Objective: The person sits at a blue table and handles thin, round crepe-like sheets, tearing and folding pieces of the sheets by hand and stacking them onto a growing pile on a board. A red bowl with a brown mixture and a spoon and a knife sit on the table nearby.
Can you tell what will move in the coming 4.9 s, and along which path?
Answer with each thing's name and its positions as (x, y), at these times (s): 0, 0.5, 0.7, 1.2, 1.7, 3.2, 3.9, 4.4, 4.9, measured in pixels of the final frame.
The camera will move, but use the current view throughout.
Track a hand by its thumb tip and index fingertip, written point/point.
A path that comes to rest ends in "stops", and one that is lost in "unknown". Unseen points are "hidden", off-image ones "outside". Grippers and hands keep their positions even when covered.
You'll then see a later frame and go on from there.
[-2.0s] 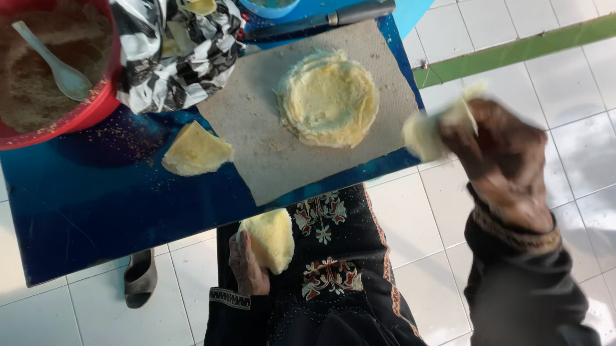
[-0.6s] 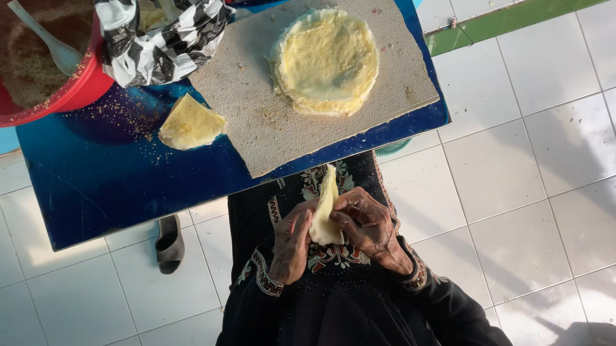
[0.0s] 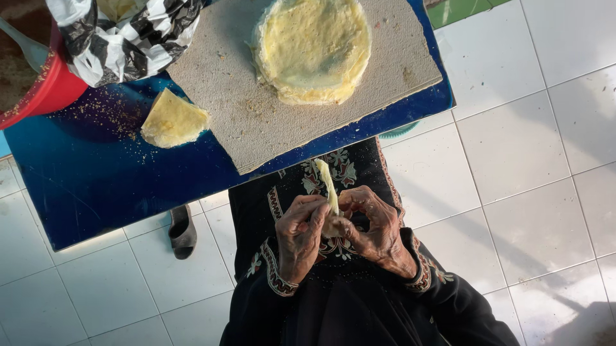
small bunch of thin crepe sheets: (329, 190) (328, 207) (326, 201) (331, 209) (313, 202) (292, 221) (288, 229) (275, 226) (283, 221)
thin round crepe sheet: hidden hidden hidden hidden hidden (327, 210) (337, 199) (391, 187) (367, 195)
left hand: (323, 211)/(329, 204) (318, 212)/(317, 200) (322, 205)/(318, 192) (319, 205)/(323, 199) (298, 202)/(300, 199) (274, 219)/(272, 211) (261, 223)/(260, 212) (256, 209)/(258, 205) (265, 204)/(269, 201)
right hand: (336, 220)/(341, 203) (352, 212)/(339, 206) (328, 210)/(331, 201) (346, 196)/(341, 195) (342, 191)/(334, 190) (320, 227)/(327, 194) (344, 210)/(349, 178) (389, 210)/(388, 179) (408, 215)/(403, 185)

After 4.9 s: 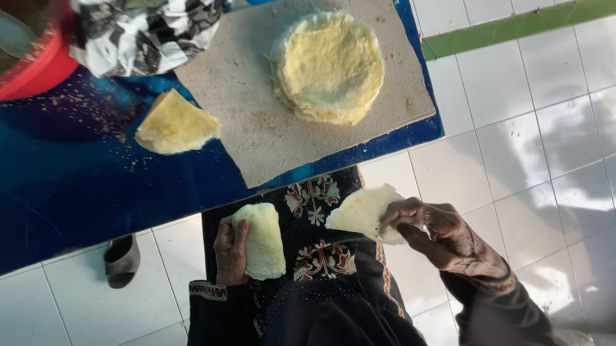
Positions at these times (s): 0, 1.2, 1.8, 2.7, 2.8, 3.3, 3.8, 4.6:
small bunch of thin crepe sheets: (261, 240) (269, 239) (305, 233) (303, 221) (300, 221) (300, 219) (303, 221) (301, 229)
thin round crepe sheet: (368, 212) (332, 75) stops
left hand: (243, 222)/(245, 219) (256, 223)/(258, 218) (278, 229)/(286, 224) (292, 226)/(297, 220) (291, 226)/(297, 222) (314, 239)/(306, 221) (313, 239)/(302, 222) (304, 238)/(299, 225)
right hand: (404, 232)/(412, 203) (335, 157)/(329, 126) (338, 220)/(321, 208) (310, 236)/(309, 225) (308, 241)/(308, 230) (321, 234)/(312, 235) (322, 231)/(311, 228) (321, 226)/(312, 227)

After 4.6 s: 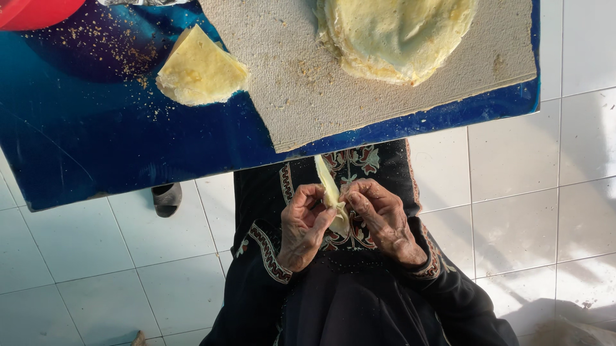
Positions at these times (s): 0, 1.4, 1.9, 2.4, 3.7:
small bunch of thin crepe sheets: (332, 197) (332, 193) (332, 200) (333, 198) (306, 199)
left hand: (334, 208)/(330, 193) (324, 188)/(323, 182) (322, 202)/(313, 189) (318, 195)/(317, 188) (279, 190)/(279, 182)
right hand: (354, 197)/(344, 197) (350, 197)/(347, 190) (343, 193)/(341, 181) (345, 194)/(343, 174) (356, 185)/(345, 177)

